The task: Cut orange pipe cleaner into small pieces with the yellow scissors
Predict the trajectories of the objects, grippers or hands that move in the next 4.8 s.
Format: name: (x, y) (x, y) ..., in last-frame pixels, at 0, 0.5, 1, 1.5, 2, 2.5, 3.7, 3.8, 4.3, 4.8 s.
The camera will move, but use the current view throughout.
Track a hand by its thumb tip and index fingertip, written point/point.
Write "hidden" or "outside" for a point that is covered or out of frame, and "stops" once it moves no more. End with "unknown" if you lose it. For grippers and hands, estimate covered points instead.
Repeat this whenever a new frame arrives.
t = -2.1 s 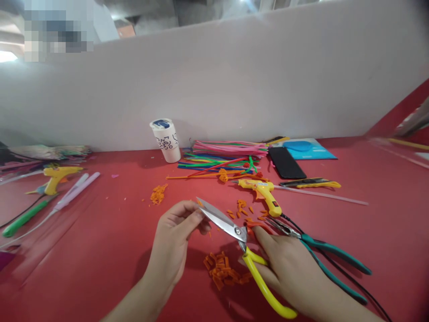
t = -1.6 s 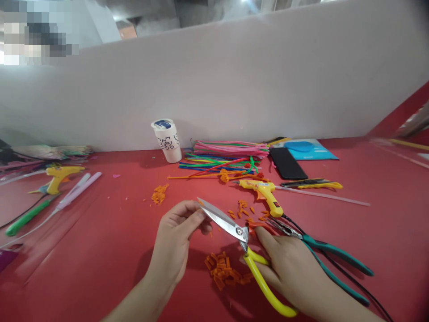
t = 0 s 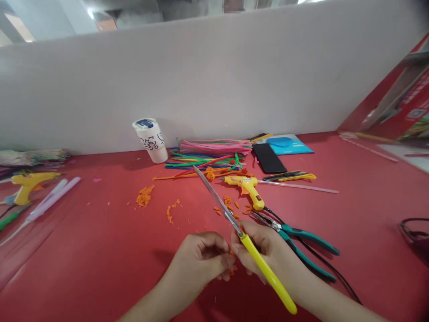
yellow-handled scissors: (241, 234) (230, 237) (228, 239) (228, 239) (228, 239) (238, 231) (228, 238) (227, 238) (225, 241) (225, 241)
short orange pipe cleaner piece: (231, 253) (189, 208) (183, 204) (182, 205) (182, 206) (208, 222) (187, 208) (185, 207) (179, 206) (180, 205)
left hand: (237, 257)/(232, 259) (192, 213)/(192, 215) (186, 210)/(188, 214) (187, 209)/(188, 213) (186, 209)/(187, 212) (210, 228)/(209, 232) (190, 213)/(189, 218) (188, 213)/(187, 218) (184, 213)/(184, 218) (184, 212)/(183, 217)
right hand: (230, 249)/(242, 249) (228, 253)/(240, 245) (232, 248)/(239, 241) (232, 251)/(238, 243) (231, 251)/(239, 246) (227, 241)/(237, 251) (230, 248)/(241, 245) (231, 247)/(242, 243) (228, 248)/(237, 241) (228, 249)/(235, 239)

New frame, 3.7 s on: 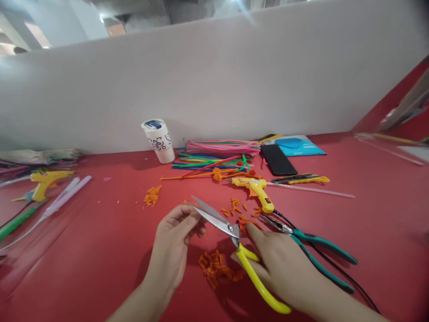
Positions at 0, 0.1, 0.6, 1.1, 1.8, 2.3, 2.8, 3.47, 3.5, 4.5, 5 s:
yellow-handled scissors: (237, 241) (236, 241) (233, 243) (233, 243) (233, 242) (253, 226) (252, 227) (258, 223) (258, 220) (256, 205) (255, 206)
short orange pipe cleaner piece: (196, 209) (194, 207) (188, 206) (189, 206) (188, 206) (229, 238) (241, 254) (242, 243) (243, 239) hidden hidden
left hand: (199, 214)/(198, 219) (197, 214)/(196, 219) (193, 213)/(193, 219) (193, 213)/(192, 217) (193, 211)/(192, 218) (231, 243)/(226, 244) (240, 258)/(239, 262) (230, 251)/(229, 256) (226, 246)/(225, 251) (211, 226)/(200, 200) (200, 230)/(211, 228)
right hand: (238, 251)/(250, 248) (240, 250)/(251, 247) (237, 251)/(245, 244) (236, 252)/(244, 242) (239, 251)/(247, 248) (238, 242)/(245, 246) (240, 246)/(248, 254) (248, 240)/(253, 242) (249, 235)/(254, 237) (258, 218)/(266, 222) (256, 220)/(266, 226)

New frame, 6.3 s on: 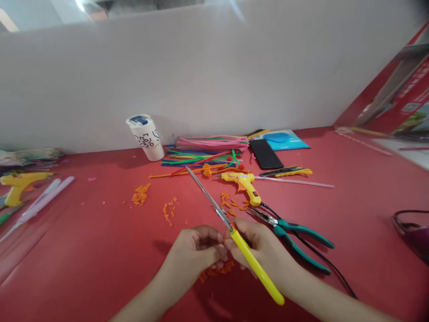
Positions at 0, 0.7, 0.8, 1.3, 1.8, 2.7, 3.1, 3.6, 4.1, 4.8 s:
yellow-handled scissors: (232, 231) (226, 235) (226, 236) (226, 235) (226, 235) (233, 229) (243, 226) (233, 230) (226, 236) (226, 236)
short orange pipe cleaner piece: (224, 244) (183, 203) (181, 203) (179, 203) (179, 204) (198, 216) (227, 245) (204, 219) (179, 201) (178, 203)
left hand: (228, 249)/(224, 247) (184, 208)/(185, 209) (184, 209)/(185, 208) (181, 208)/(183, 206) (181, 208)/(183, 206) (198, 220)/(199, 222) (228, 247)/(231, 253) (206, 226)/(204, 227) (181, 207)/(183, 207) (180, 208)/(181, 209)
right hand: (227, 247)/(236, 248) (228, 246)/(239, 240) (228, 248)/(237, 239) (229, 245)/(237, 237) (227, 244)/(238, 239) (225, 237)/(238, 244) (226, 242)/(231, 244) (225, 245)/(245, 243) (226, 250)/(237, 245) (224, 250)/(236, 244)

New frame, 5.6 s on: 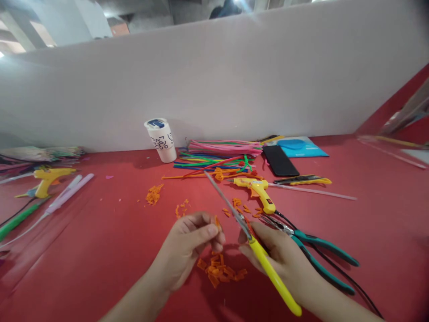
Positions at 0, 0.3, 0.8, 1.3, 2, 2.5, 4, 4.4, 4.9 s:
yellow-handled scissors: (249, 237) (263, 232) (253, 238) (238, 238) (236, 242) (235, 244) (255, 234) (238, 238) (236, 241)
short orange pipe cleaner piece: (217, 223) (241, 249) (239, 244) (197, 204) (195, 203) (194, 202) (241, 249) (194, 207) (190, 207)
left hand: (217, 228)/(216, 228) (241, 254)/(243, 260) (238, 250)/(236, 251) (198, 209)/(199, 208) (195, 209)/(197, 208) (195, 208)/(197, 206) (242, 254)/(240, 250) (201, 211)/(201, 214) (196, 210)/(197, 213)
right hand: (239, 247)/(252, 252) (242, 245)/(243, 247) (241, 248)/(256, 252) (236, 253)/(250, 250) (237, 256)/(248, 249) (234, 256)/(245, 252) (244, 249)/(255, 253) (237, 255)/(250, 249) (240, 249)/(248, 243)

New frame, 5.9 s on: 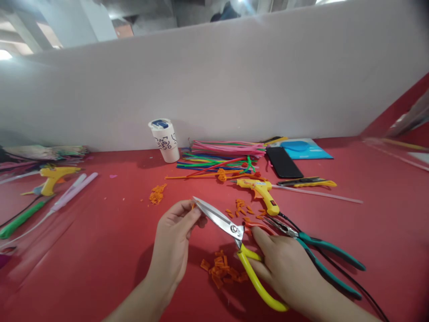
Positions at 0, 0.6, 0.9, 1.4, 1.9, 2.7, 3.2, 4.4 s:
yellow-handled scissors: (239, 241) (267, 226) (265, 231) (272, 221) (263, 230) (267, 205) (259, 214) (250, 238)
short orange pipe cleaner piece: (193, 205) (240, 244) (247, 259) (248, 246) (244, 251) hidden hidden hidden
left hand: (199, 210)/(202, 210) (240, 246)/(240, 252) (245, 254)/(250, 262) (244, 251)/(248, 263) (246, 252)/(242, 257) (195, 212)/(199, 208) (201, 257)/(211, 269) (226, 231)/(224, 233)
right hand: (243, 248)/(256, 249) (244, 239)/(244, 247) (245, 245)/(250, 256) (246, 237)/(252, 248) (246, 244)/(251, 251) (262, 215)/(273, 222) (257, 224)/(264, 227) (243, 251)/(260, 252)

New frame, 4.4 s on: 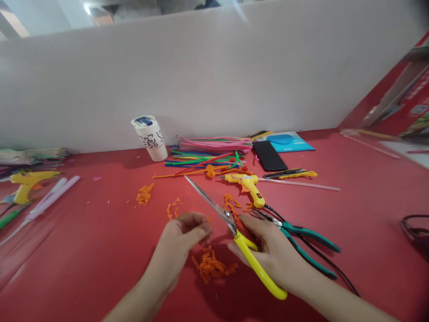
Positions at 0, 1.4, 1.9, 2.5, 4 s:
yellow-handled scissors: (235, 232) (229, 235) (228, 235) (248, 222) (228, 235)
short orange pipe cleaner piece: (208, 222) (183, 203) (182, 203) (225, 236) (183, 202)
left hand: (212, 227)/(210, 229) (185, 207)/(189, 210) (185, 207)/(188, 209) (226, 241)/(229, 247) (185, 209)/(187, 213)
right hand: (229, 245)/(244, 244) (231, 245)/(241, 237) (231, 241)/(243, 239) (231, 236)/(232, 238) (229, 247)/(241, 239)

